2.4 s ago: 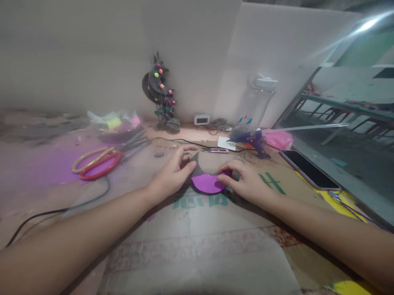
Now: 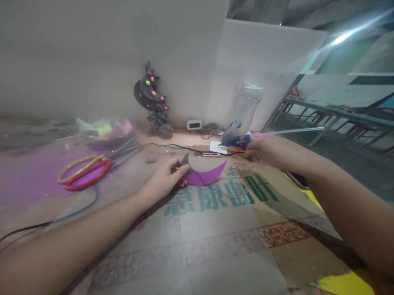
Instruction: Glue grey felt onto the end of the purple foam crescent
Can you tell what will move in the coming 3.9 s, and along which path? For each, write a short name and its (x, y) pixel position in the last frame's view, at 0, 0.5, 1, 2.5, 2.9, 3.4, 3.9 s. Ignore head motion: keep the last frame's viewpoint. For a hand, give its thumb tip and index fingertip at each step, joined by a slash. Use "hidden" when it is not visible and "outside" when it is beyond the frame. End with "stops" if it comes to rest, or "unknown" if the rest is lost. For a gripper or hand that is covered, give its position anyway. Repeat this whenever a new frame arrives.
blue hot glue gun: (240, 142) (242, 143) (247, 134) (227, 174) stops
right hand: (244, 155)/(254, 161) (241, 148)/(244, 145) (241, 139)/(241, 143) (216, 182)/(226, 181) stops

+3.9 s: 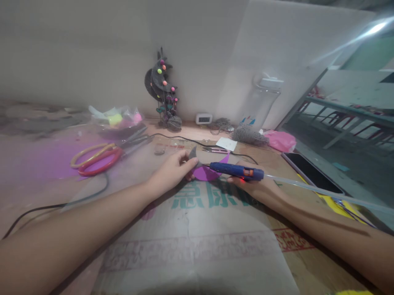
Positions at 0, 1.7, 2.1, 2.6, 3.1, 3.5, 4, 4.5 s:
purple foam crescent: (207, 175) (213, 176) (214, 172) (212, 169) (212, 169) (217, 177) (220, 181) (222, 186)
blue hot glue gun: (239, 172) hidden (254, 140) stops
grey yarn strand: (246, 170) (246, 170) (235, 168) (229, 173) (228, 167) (239, 153) (246, 148) (235, 155)
left hand: (199, 160)/(193, 165) (201, 162)/(197, 168) (199, 159)/(196, 165) (197, 156)/(193, 163) (198, 158)/(193, 165) (201, 163)/(198, 171) (203, 165)/(201, 172) (206, 168)/(204, 173)

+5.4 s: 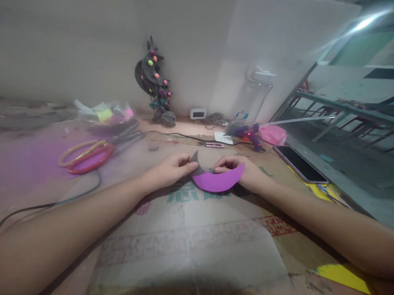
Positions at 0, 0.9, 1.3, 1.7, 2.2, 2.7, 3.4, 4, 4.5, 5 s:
purple foam crescent: (217, 183) (218, 186) (220, 189) (220, 189) (221, 190) (221, 189) (218, 172) (210, 188) (203, 188) (202, 190)
grey yarn strand: (213, 169) (213, 169) (212, 169) (212, 169) (213, 169) (213, 169) (210, 165) (215, 173) (222, 173) (225, 177)
left hand: (201, 165)/(196, 172) (201, 167)/(192, 175) (201, 169)/(193, 177) (202, 170)/(193, 178) (203, 171)/(193, 178) (203, 171)/(193, 179) (200, 164)/(199, 167) (200, 160)/(199, 162) (197, 159)/(190, 170) (198, 160)/(189, 171)
right hand: (213, 169)/(215, 172) (213, 168)/(215, 170) (213, 168)/(215, 170) (213, 168)/(215, 170) (213, 167)/(215, 169) (213, 166)/(215, 169) (244, 147)/(231, 155) (220, 184)/(217, 188) (233, 168)/(234, 171) unknown

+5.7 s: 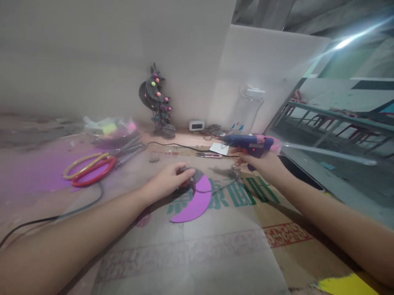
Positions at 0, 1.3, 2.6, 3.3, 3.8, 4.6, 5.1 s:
blue hot glue gun: (251, 143) (230, 181) (230, 179) (231, 175) (231, 174) (243, 152) (239, 141)
right hand: (239, 153)/(236, 152) (222, 190)/(229, 190) (222, 186)/(231, 186) (223, 180)/(232, 182) (223, 179)/(230, 183) (237, 157)/(237, 169) (236, 145)/(238, 146)

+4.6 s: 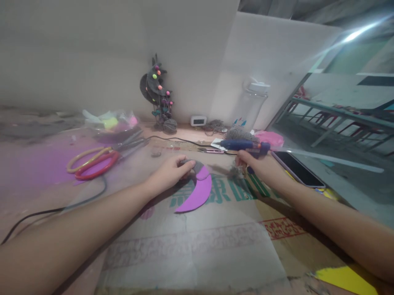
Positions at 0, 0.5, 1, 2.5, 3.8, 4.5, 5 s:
purple foam crescent: (201, 192) (200, 193) (200, 193) (201, 196) (201, 206) (200, 207) (203, 199)
blue hot glue gun: (246, 147) (241, 136) stops
grey yarn strand: (233, 174) (233, 174) (233, 174) (211, 173) (211, 173) (211, 173) (220, 175)
left hand: (196, 162)/(189, 172) (196, 162)/(188, 172) (197, 161)/(189, 172) (198, 166)/(190, 175) (202, 173)/(194, 181) (202, 173)/(195, 181) (199, 166)/(190, 177)
right hand: (239, 152)/(239, 165) (238, 141)/(240, 142) unknown

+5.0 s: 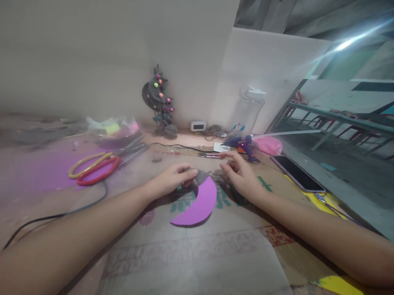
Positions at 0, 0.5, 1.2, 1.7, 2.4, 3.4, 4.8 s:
purple foam crescent: (204, 204) (208, 199) (206, 202) (208, 203) (200, 209) (194, 216) (195, 217)
grey yarn strand: (220, 180) (213, 174) (212, 176) (213, 195) stops
small pink thread snips: (212, 156) (212, 156) (212, 156) (209, 155) (219, 160) (207, 184) (207, 186)
left hand: (199, 171)/(190, 182) (199, 170)/(200, 173) (201, 176)/(198, 180) (203, 180)/(201, 182) (201, 179)/(195, 186) (198, 185)/(197, 189) (199, 187)/(197, 190)
right hand: (221, 166)/(217, 159) (213, 180)/(217, 189) (211, 181)/(214, 191) (219, 163)/(211, 154) (227, 161)/(218, 157) (215, 181)/(207, 177) (214, 184)/(206, 179)

